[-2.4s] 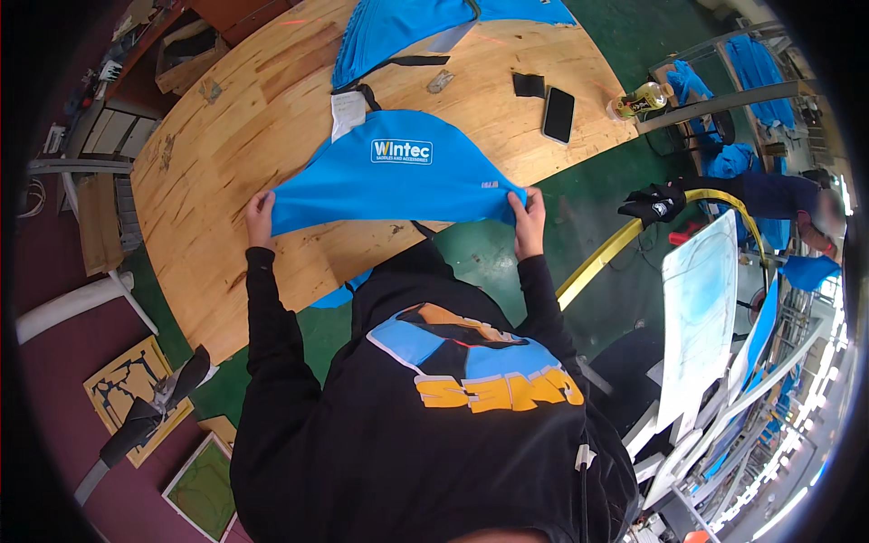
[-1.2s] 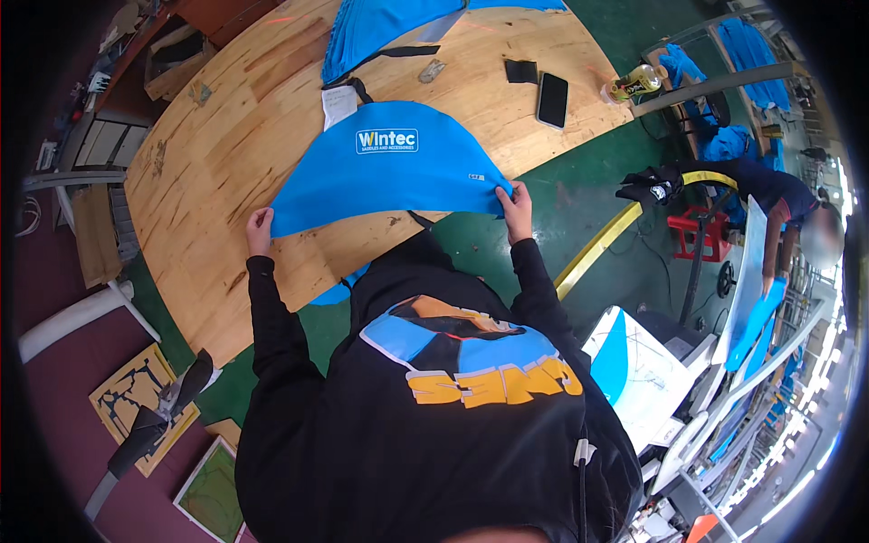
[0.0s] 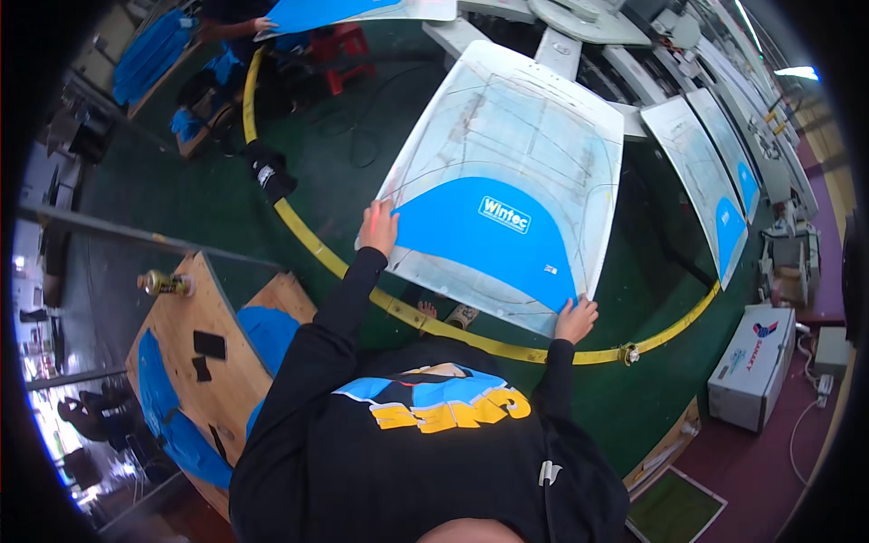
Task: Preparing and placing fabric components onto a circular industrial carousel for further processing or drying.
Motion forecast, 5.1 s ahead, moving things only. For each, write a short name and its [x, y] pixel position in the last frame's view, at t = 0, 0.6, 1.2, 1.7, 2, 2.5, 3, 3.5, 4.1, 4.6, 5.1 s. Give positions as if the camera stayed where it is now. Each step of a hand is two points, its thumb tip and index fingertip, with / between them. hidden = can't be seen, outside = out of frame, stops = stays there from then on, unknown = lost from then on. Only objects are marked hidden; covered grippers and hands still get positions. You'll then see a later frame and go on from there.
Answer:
blue Wintec fabric panel: [492, 236] [467, 237] [252, 401] [272, 485] [262, 485] [293, 453] [285, 434] stops
tied bundle of blue fabric panels: [170, 414] [170, 414] [170, 414] [170, 414] [170, 414] [170, 414] [170, 414] [175, 418] [186, 418] [182, 413] [154, 377]
left hand: [397, 216]/[392, 204] [449, 250]/[457, 249] [258, 447]/[259, 432] outside/[305, 535] outside/[315, 536] [342, 513]/[350, 513] [280, 498]/[276, 500] [171, 446]/[167, 444] [176, 439]/[177, 439] [173, 438]/[168, 444] [167, 407]/[147, 411]
right hand: [572, 299]/[581, 297] [473, 228]/[476, 223] [286, 320]/[282, 313] [217, 377]/[214, 379] [234, 381]/[229, 382] [288, 359]/[283, 359] [218, 370]/[214, 370] [166, 433]/[164, 431] [164, 428]/[164, 426] [159, 418]/[159, 414] [134, 351]/[136, 347]

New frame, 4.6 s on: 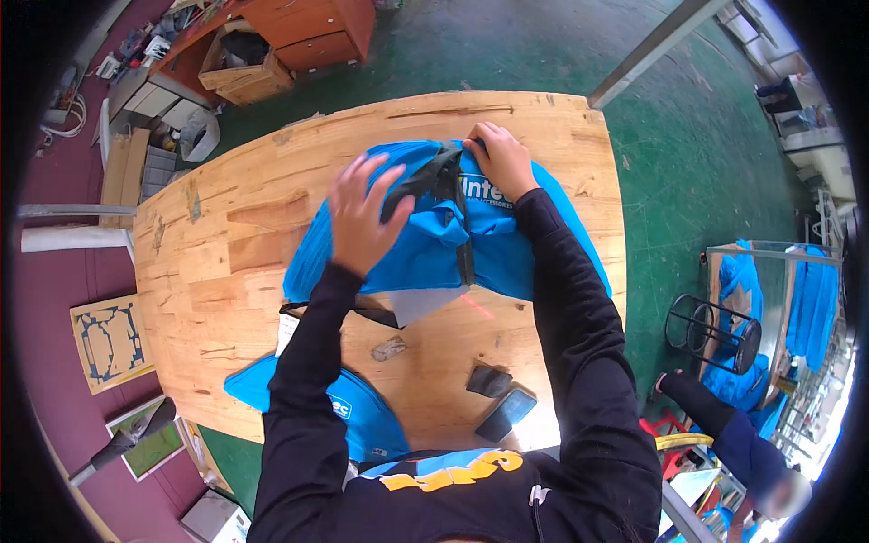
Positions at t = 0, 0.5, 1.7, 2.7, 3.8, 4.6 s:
blue Wintec fabric panel: outside outside outside outside outside [272, 499]
tied bundle of blue fabric panels: [448, 220] [541, 186] [577, 193] stops
left hand: [409, 202]/[401, 175] [478, 176]/[496, 125] [499, 378]/[511, 377] [486, 539]/[498, 537] outside/[363, 538] [221, 363]/[230, 354]
right hand: [468, 142]/[475, 140] [607, 169]/[608, 174] [468, 458]/[470, 455] outside outside [432, 491]/[432, 488]

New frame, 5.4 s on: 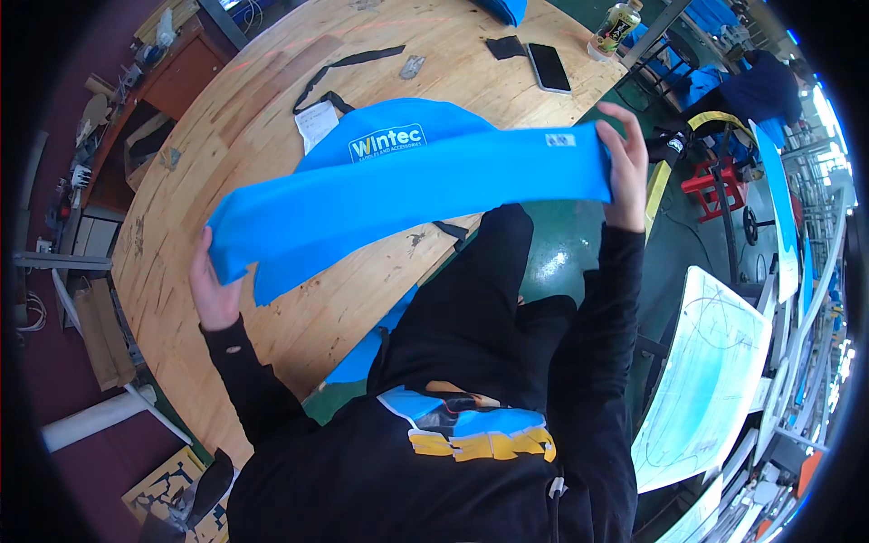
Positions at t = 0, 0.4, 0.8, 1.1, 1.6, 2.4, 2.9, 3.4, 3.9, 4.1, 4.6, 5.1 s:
blue Wintec fabric panel: [407, 187] [390, 137] [393, 173] [397, 171] [392, 165] stops
blue Wintec fabric panel: [683, 401] [683, 401] [683, 401] [683, 401] [683, 401] [683, 401] [686, 399] [687, 394] [697, 416] [682, 404] [560, 347] [489, 346]
left hand: [201, 231]/[218, 212] [207, 220]/[218, 205] [263, 240]/[261, 249] [263, 250]/[257, 252] [472, 330]/[473, 324] [570, 302]/[578, 300] [693, 299]/[707, 291] [701, 319]/[701, 306] [685, 422]/[684, 415] [658, 401]/[657, 396] [413, 271]/[426, 260] [233, 304]/[258, 278]
right hand: [601, 122]/[602, 104] [567, 89]/[566, 75] [537, 148]/[534, 141] [562, 156]/[559, 152] [559, 356]/[567, 366] [626, 445]/[626, 441] [633, 479]/[628, 483] [630, 479]/[629, 484] [686, 428]/[681, 434] [683, 419]/[678, 425] [680, 378]/[679, 361] [718, 371]/[744, 354]

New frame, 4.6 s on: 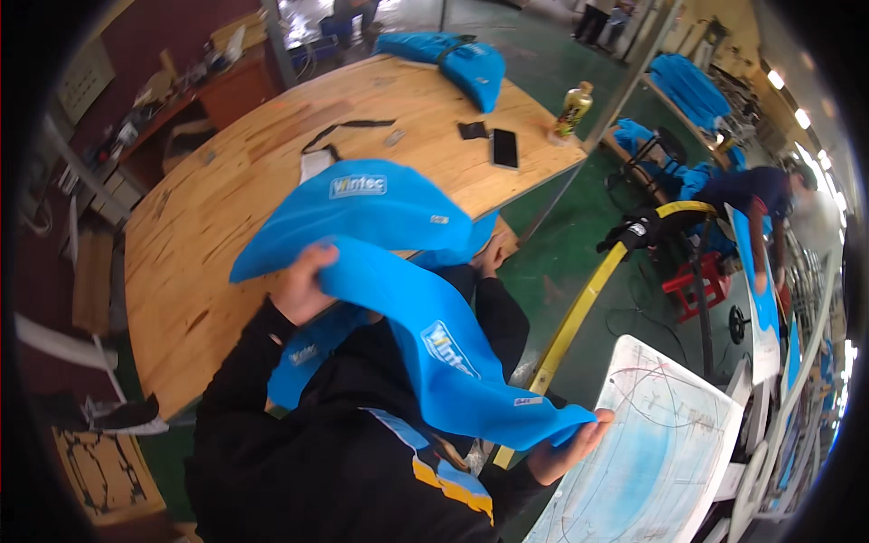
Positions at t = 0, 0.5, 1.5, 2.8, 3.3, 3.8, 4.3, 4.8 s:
blue Wintec fabric panel: [434, 350] [357, 310] [348, 214] [364, 214] stops
blue Wintec fabric panel: outside outside outside outside outside outside [620, 468] [640, 468]
left hand: [327, 255]/[342, 254] [214, 247]/[236, 243] [235, 246]/[241, 247] [354, 200]/[358, 177] [320, 217]/[316, 194] [593, 323]/[615, 307] [635, 370]/[643, 361] [657, 443]/[668, 441]
right hand: [584, 421]/[588, 408] [614, 397]/[651, 381] [488, 224]/[487, 228] [404, 212]/[417, 189] [462, 253]/[483, 234] [571, 506]/[589, 508] outside [627, 507]/[627, 505]

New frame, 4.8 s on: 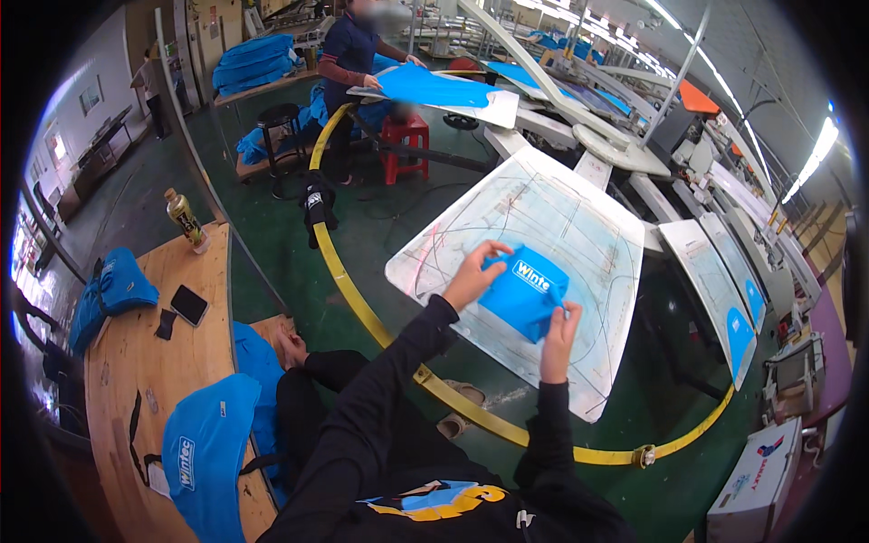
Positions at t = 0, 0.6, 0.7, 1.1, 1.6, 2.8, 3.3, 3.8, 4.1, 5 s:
blue Wintec fabric panel: [523, 291] [376, 273] [335, 329] [293, 494] [169, 471] [205, 467] stops
left hand: [504, 269]/[508, 256] [385, 307]/[383, 294] [321, 353]/[316, 337] outside/[215, 535] unknown
right hand: [561, 309]/[560, 308] [424, 311]/[426, 305] [387, 326]/[391, 321] [352, 336]/[347, 345] [205, 336]/[204, 343] [282, 399]/[276, 385] [395, 437]/[404, 431] [421, 467]/[432, 466] [442, 464]/[445, 460] [401, 461]/[393, 462]

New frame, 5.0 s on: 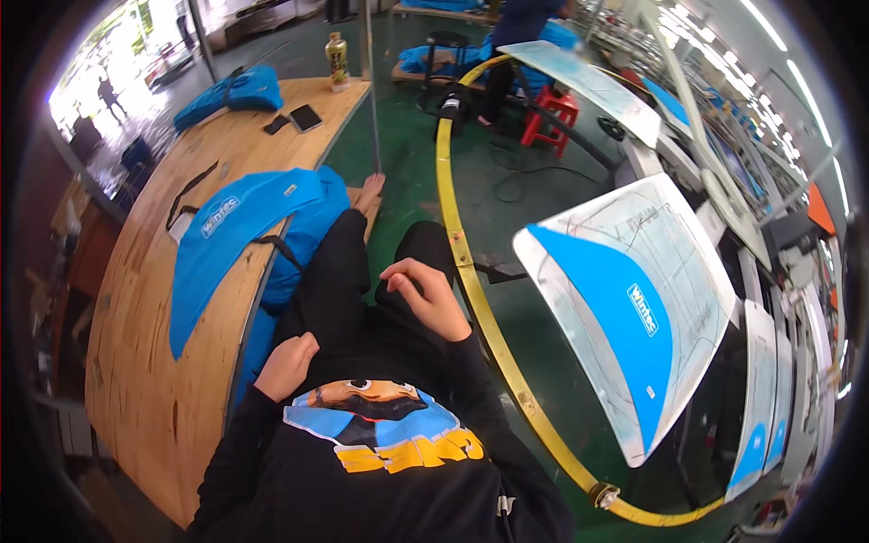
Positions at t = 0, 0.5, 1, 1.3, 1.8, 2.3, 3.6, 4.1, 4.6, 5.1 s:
blue Wintec fabric panel: [627, 319] [627, 319] [596, 235] [590, 226] [579, 210] [548, 188] [189, 194] [224, 231] stops
left hand: [314, 347]/[308, 349] [437, 259]/[440, 248] [512, 169]/[512, 159] [515, 170]/[512, 162] [555, 197]/[549, 193] [540, 197]/[536, 204] [125, 322]/[130, 312] [176, 338]/[178, 339] [174, 346]/[173, 345] [211, 276]/[197, 261]
right hand: [397, 279]/[389, 277] [591, 310]/[596, 310] [618, 358]/[624, 360] [617, 315]/[623, 316] [603, 225]/[605, 225] [563, 196]/[570, 197] [318, 103]/[320, 99] [330, 156]/[330, 157] [335, 164]/[336, 164] [257, 207]/[256, 180]

